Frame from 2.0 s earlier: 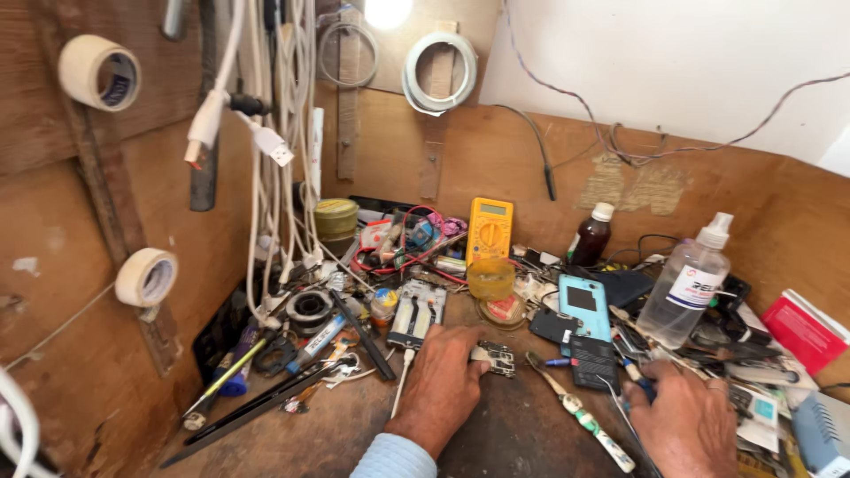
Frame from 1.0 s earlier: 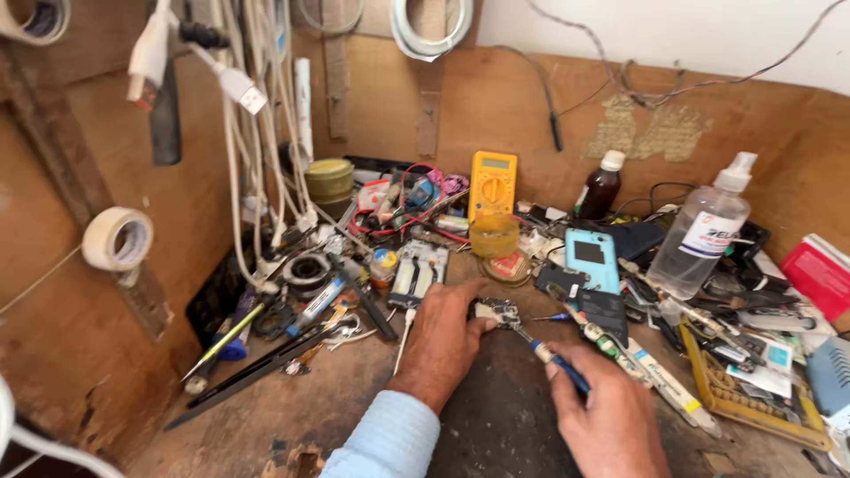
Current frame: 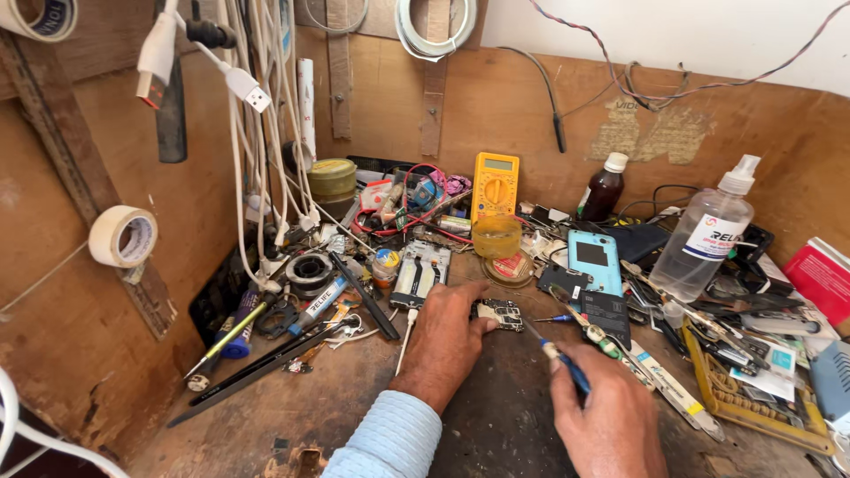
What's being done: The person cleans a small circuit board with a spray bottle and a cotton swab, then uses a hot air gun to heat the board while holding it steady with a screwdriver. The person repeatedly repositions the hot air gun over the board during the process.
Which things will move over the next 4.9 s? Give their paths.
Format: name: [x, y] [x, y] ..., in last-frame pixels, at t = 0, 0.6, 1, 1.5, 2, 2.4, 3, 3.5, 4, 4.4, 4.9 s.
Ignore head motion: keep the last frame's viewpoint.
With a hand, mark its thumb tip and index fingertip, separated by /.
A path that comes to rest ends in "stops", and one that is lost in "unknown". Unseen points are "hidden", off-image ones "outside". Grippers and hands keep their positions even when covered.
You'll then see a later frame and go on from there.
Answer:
blue-handled blade tool: [556, 356] [544, 350] [533, 349] [547, 347] [548, 359] [550, 353] [543, 361] [531, 363] [536, 362] [533, 360] [524, 368]
right hand: [559, 364]/[564, 345] [544, 357]/[545, 336] [536, 357]/[539, 335] [547, 354]/[548, 343] [544, 360]/[553, 363] [549, 356]/[556, 350] [541, 367]/[549, 357] [531, 370]/[543, 376] [531, 370]/[545, 375] [525, 365]/[536, 350] [517, 378]/[531, 358]

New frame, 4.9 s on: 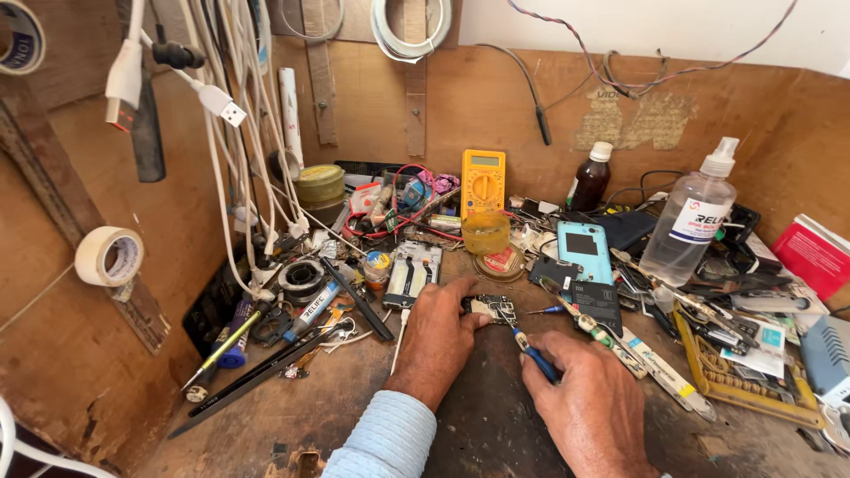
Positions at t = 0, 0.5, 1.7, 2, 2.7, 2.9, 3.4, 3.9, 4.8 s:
blue-handled blade tool: [529, 348] [535, 353] [543, 342] [571, 353] [570, 332] [552, 340] [558, 338] [565, 330] [554, 324]
left hand: [485, 318]/[472, 279] [483, 318]/[472, 279] [486, 299]/[480, 293] [486, 300]/[482, 292] [486, 302]/[483, 294] [487, 302]/[483, 293] [486, 303]/[483, 293] [476, 308]/[473, 299] [505, 305]/[484, 280]
right hand: [522, 358]/[535, 338] [530, 364]/[542, 345] [539, 349]/[542, 329] [569, 367]/[566, 338] [582, 333]/[585, 327] [561, 342]/[567, 335] [567, 346]/[571, 328] [573, 338]/[577, 323] [557, 330]/[573, 316]

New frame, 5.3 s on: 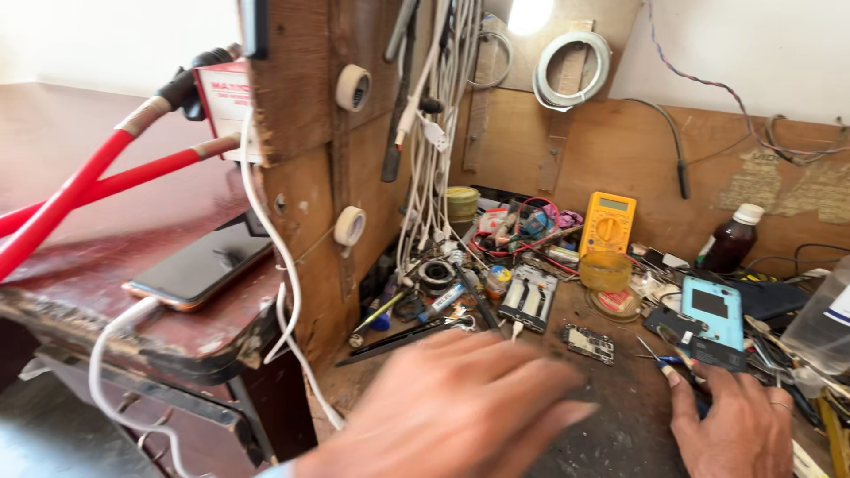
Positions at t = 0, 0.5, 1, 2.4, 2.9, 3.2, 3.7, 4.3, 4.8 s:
left hand: [574, 426]/[558, 390] [90, 44]/[57, 26] [207, 94]/[185, 70] unknown
right hand: [676, 382]/[704, 375] [679, 376]/[710, 353] [681, 385]/[709, 359] [678, 405]/[706, 393] [675, 406]/[702, 391] [679, 404]/[703, 390] [681, 406]/[702, 387] [680, 401]/[698, 381] [680, 395]/[698, 377]

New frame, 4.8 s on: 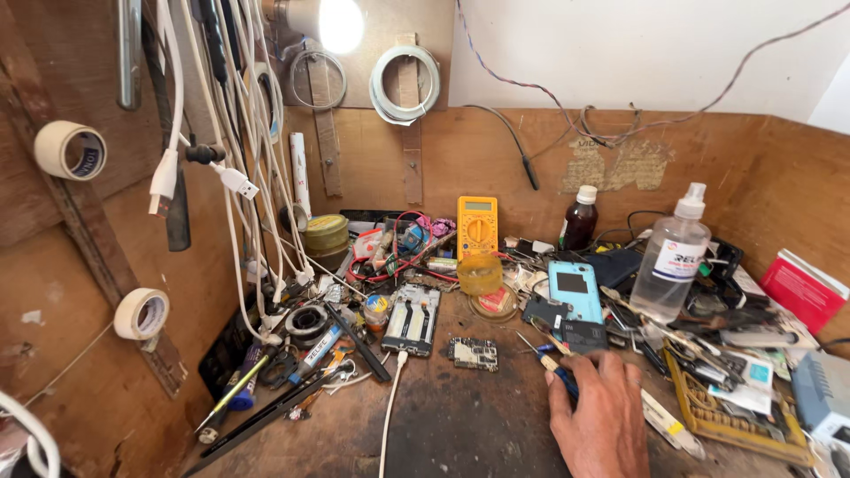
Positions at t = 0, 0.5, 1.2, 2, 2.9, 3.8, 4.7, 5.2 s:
hot air gun with red hose: hidden hidden [291, 13] [522, 312] [464, 277] [385, 290] [463, 290] [450, 280]
left hand: [168, 101]/[142, 100] outside [292, 201]/[260, 240] [458, 340]/[469, 311] [487, 266]/[477, 235] [400, 239]/[405, 259] [479, 240]/[479, 265] [474, 233]/[470, 265]
right hand: [553, 378]/[564, 356] [552, 372]/[568, 357] [553, 372]/[569, 352] [530, 334]/[547, 271] [501, 310]/[507, 257] [483, 355]/[504, 308] [539, 323]/[557, 311] [539, 320]/[556, 311]

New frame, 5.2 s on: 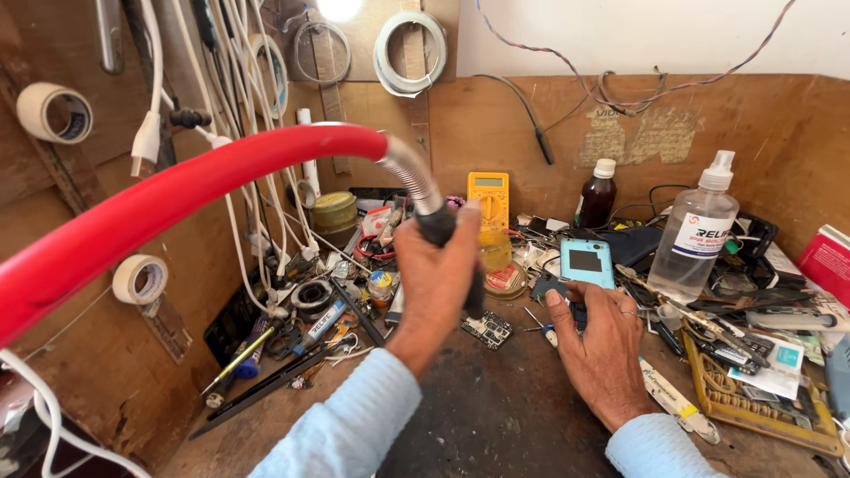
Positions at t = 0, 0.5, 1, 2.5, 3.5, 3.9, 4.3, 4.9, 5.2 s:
hot air gun with red hose: [453, 255] [454, 267] [477, 258] [476, 265] [451, 250] [451, 251] [454, 253] [481, 257] [480, 262]
left hand: [478, 206]/[475, 239] [477, 216]/[476, 251] [497, 209]/[493, 241] [499, 215]/[495, 249] [472, 202]/[473, 229] [475, 202]/[475, 231] [479, 207]/[479, 234] [498, 210]/[496, 237] [499, 217]/[496, 243]
right hand: [550, 298]/[569, 289] [552, 299]/[572, 290] [557, 299]/[575, 290] [567, 294]/[579, 291] [568, 294]/[581, 290] [571, 292]/[583, 290] [574, 293]/[587, 289] stops

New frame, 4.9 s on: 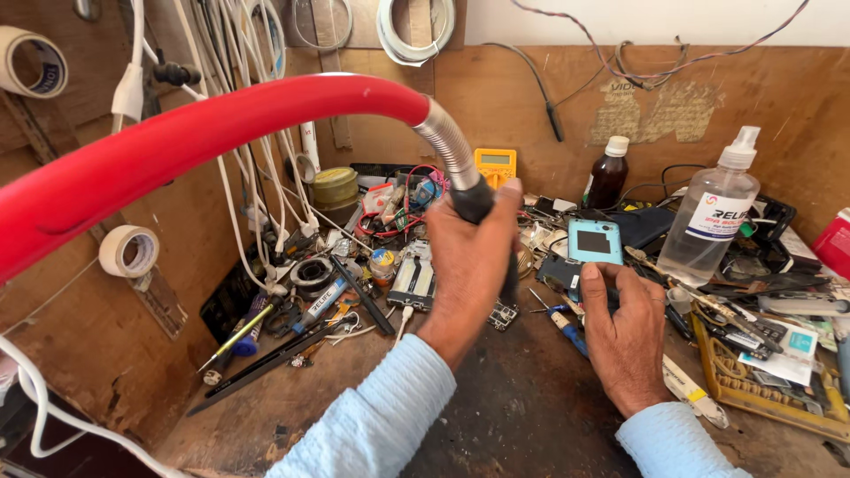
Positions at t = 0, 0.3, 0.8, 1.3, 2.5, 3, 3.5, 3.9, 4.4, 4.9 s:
hot air gun with red hose: [487, 235] [487, 240] [476, 233] [456, 231] [479, 236] [465, 225] [450, 227] [435, 219] [455, 223] [479, 235]
left hand: [508, 185]/[505, 214] [508, 193]/[503, 220] [499, 181]/[496, 211] [488, 187]/[486, 217] [504, 183]/[499, 213] [491, 177]/[487, 206] [473, 173]/[473, 205] [458, 166]/[458, 208] [478, 176]/[477, 211] [501, 186]/[497, 214]
right hand: [585, 274]/[598, 274] [585, 272]/[598, 272] [589, 272]/[600, 275] [589, 270]/[598, 273] [589, 272]/[598, 275] [593, 270]/[602, 276] [525, 311]/[552, 283] [509, 331]/[524, 297] [560, 296]/[562, 281] [561, 297]/[562, 278]

